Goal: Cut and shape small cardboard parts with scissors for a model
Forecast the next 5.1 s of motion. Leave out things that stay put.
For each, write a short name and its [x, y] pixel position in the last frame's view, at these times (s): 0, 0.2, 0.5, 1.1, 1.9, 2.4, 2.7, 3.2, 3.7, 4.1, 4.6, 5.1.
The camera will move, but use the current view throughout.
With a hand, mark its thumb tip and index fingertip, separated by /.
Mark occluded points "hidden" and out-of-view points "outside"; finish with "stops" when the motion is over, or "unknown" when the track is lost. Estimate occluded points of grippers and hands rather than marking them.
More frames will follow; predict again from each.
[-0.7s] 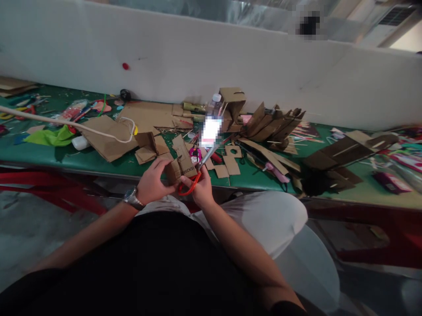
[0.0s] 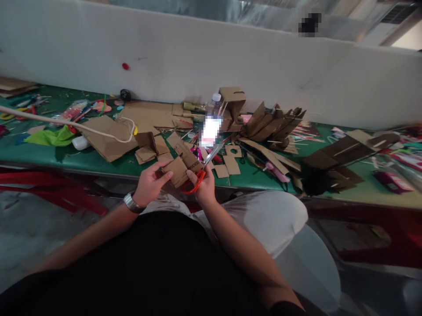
orange-handled scissors: [202, 169] [204, 169] [202, 170] [200, 172] [192, 175] [194, 174] [194, 174] [190, 174] [189, 174] [191, 174] [188, 175] [200, 170]
long cardboard strip: [183, 151] [182, 152] [177, 152] [169, 153] [168, 150] [165, 150] [165, 153] [167, 157] [163, 160] [165, 156] [167, 157] [181, 165]
left hand: [173, 173]/[172, 162] [177, 179]/[175, 161] [176, 177]/[171, 156] [170, 173]/[172, 169] [160, 164]/[160, 171] [166, 170]/[176, 166] [165, 174]/[171, 167] [168, 179]/[172, 171] [172, 182]/[172, 170] [170, 179]/[173, 169] [172, 181]/[174, 169] [180, 184]/[173, 164]
right hand: [187, 170]/[194, 163] [190, 168]/[196, 162] [189, 170]/[196, 163] [186, 172]/[193, 166] [176, 180]/[185, 171] [179, 177]/[188, 170] [178, 177]/[188, 168] [175, 180]/[185, 170] [174, 182]/[183, 170] [175, 186]/[183, 169] [173, 188]/[180, 168] [188, 175]/[194, 164]

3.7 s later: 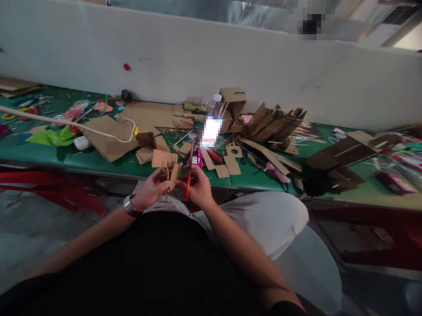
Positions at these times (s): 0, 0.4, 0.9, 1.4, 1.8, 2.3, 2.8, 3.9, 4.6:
orange-handled scissors: [189, 174] [191, 174] [189, 176] [201, 170] [196, 176] [212, 167] [203, 173] [199, 174] [199, 174]
long cardboard strip: [164, 160] [166, 156] [167, 157] [182, 165] [184, 163] [171, 153] [184, 159] [186, 158] [180, 157]
small notched cardboard piece: [175, 176] [173, 176] [173, 177] [170, 174] [175, 180] [190, 172] [180, 179] [178, 177] [173, 176]
left hand: [172, 182]/[173, 170] [170, 179]/[174, 169] [173, 181]/[174, 169] [181, 184]/[174, 164] [179, 181]/[177, 175] [166, 166]/[167, 168] [172, 175]/[179, 169] stops
right hand: [175, 183]/[183, 170] [176, 186]/[184, 169] [173, 188]/[181, 169] [189, 175]/[195, 164] [182, 178]/[188, 169] [196, 169]/[204, 162] [189, 171]/[198, 166] [182, 175]/[194, 167] [184, 174]/[193, 167]

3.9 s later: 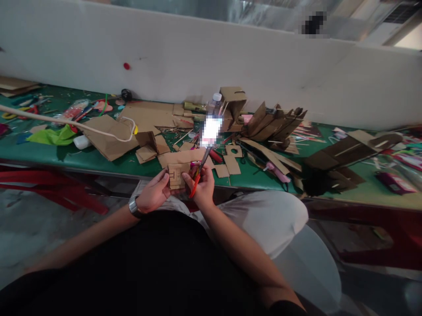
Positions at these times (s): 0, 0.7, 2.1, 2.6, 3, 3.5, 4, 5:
long cardboard strip: [186, 157] [180, 156] [186, 205] [188, 202] [187, 202] [189, 199] [187, 198] [187, 194]
small notched cardboard piece: [178, 176] [173, 175] [165, 194] [167, 187] [168, 187] [171, 184] [169, 184] [167, 181]
left hand: [170, 172]/[177, 168] [173, 174]/[173, 161] [164, 194]/[173, 183] [169, 185]/[174, 176] [169, 185]/[174, 174] [171, 181]/[171, 171] [168, 180]/[167, 168] [169, 174]/[169, 172]
right hand: [182, 174]/[194, 166] [184, 173]/[193, 166] [179, 186]/[188, 174] [180, 183]/[188, 172] [179, 183]/[188, 173] [184, 182]/[193, 171] [181, 186]/[191, 173] [185, 180]/[192, 170]

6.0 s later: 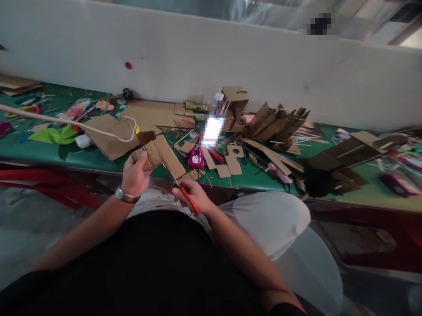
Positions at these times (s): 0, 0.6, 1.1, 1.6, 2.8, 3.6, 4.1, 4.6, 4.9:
long cardboard strip: [169, 157] [179, 166] [183, 171] [182, 171] [184, 172] stops
small notched cardboard piece: [146, 157] [156, 162] [161, 165] [160, 164] [162, 165] [164, 165] stops
left hand: [148, 150]/[145, 150] [160, 156]/[157, 153] [165, 160]/[164, 159] [164, 157]/[162, 157] [166, 159]/[165, 158] stops
right hand: [170, 190]/[174, 191] [168, 194]/[168, 183] [171, 190]/[173, 191] [170, 192]/[168, 192] [169, 188]/[169, 187] [169, 185]/[172, 193] [169, 186]/[173, 196] [169, 188]/[176, 191] [167, 189]/[174, 189]

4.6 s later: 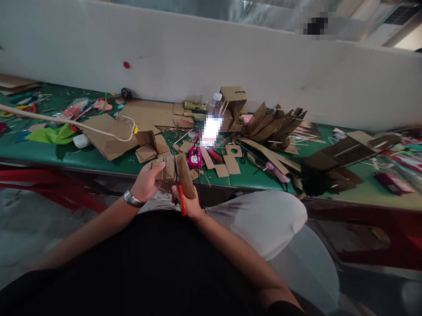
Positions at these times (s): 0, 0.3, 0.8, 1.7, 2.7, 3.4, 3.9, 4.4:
orange-handled scissors: [180, 189] [179, 188] [179, 189] [179, 192] [185, 155] [235, 148] [246, 160] [250, 161]
long cardboard strip: [183, 174] [183, 175] [183, 175] [184, 178] [199, 150] [214, 158] stops
small notched cardboard piece: [163, 167] [164, 167] [158, 168] [161, 170] [162, 178] [162, 177] [169, 176] [175, 180]
right hand: [168, 188]/[175, 191] [166, 188]/[173, 188] [171, 190]/[169, 196] [168, 200]/[169, 186] [178, 152]/[180, 148] [232, 155]/[225, 144] [246, 163]/[243, 154] [173, 195]/[167, 168]

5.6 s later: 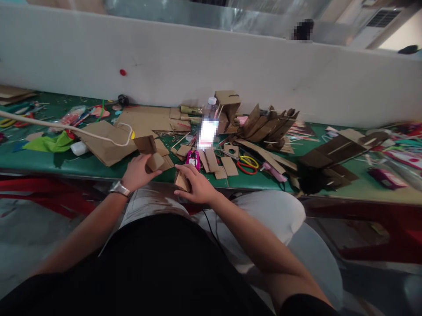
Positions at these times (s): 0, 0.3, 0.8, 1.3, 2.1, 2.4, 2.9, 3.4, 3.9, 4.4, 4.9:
small notched cardboard piece: [183, 180] [182, 182] [183, 178] [177, 182] [177, 188] [180, 190] [181, 191] [181, 196] [179, 197] [178, 195] [176, 192]
stack of small cardboard pieces: [155, 162] [168, 163] [169, 166] [164, 177] [174, 189] [175, 191] [176, 192] [175, 197] [174, 197] [173, 195] [170, 192]
small flat cardboard rectangle: [166, 163] [171, 165] [171, 170] [168, 178] [176, 189] [178, 191] [179, 192] [178, 196] [176, 197] [175, 195] [173, 192]
left hand: [161, 171]/[153, 155] [172, 171]/[168, 157] [172, 176]/[170, 160] [172, 191]/[171, 162] [174, 183]/[175, 177] [178, 191]/[178, 181] [180, 194]/[179, 181] [179, 194]/[181, 187] [181, 197]/[183, 187] [180, 191]/[182, 186] [177, 192]/[179, 181]
right hand: [174, 194]/[174, 166] [174, 195]/[174, 167] [176, 188]/[178, 161] [171, 196]/[170, 167] [170, 213]/[170, 170] [172, 207]/[172, 174] [172, 210]/[171, 175] [169, 210]/[169, 182] [172, 208]/[169, 185] [172, 207]/[169, 179] [173, 208]/[170, 176]

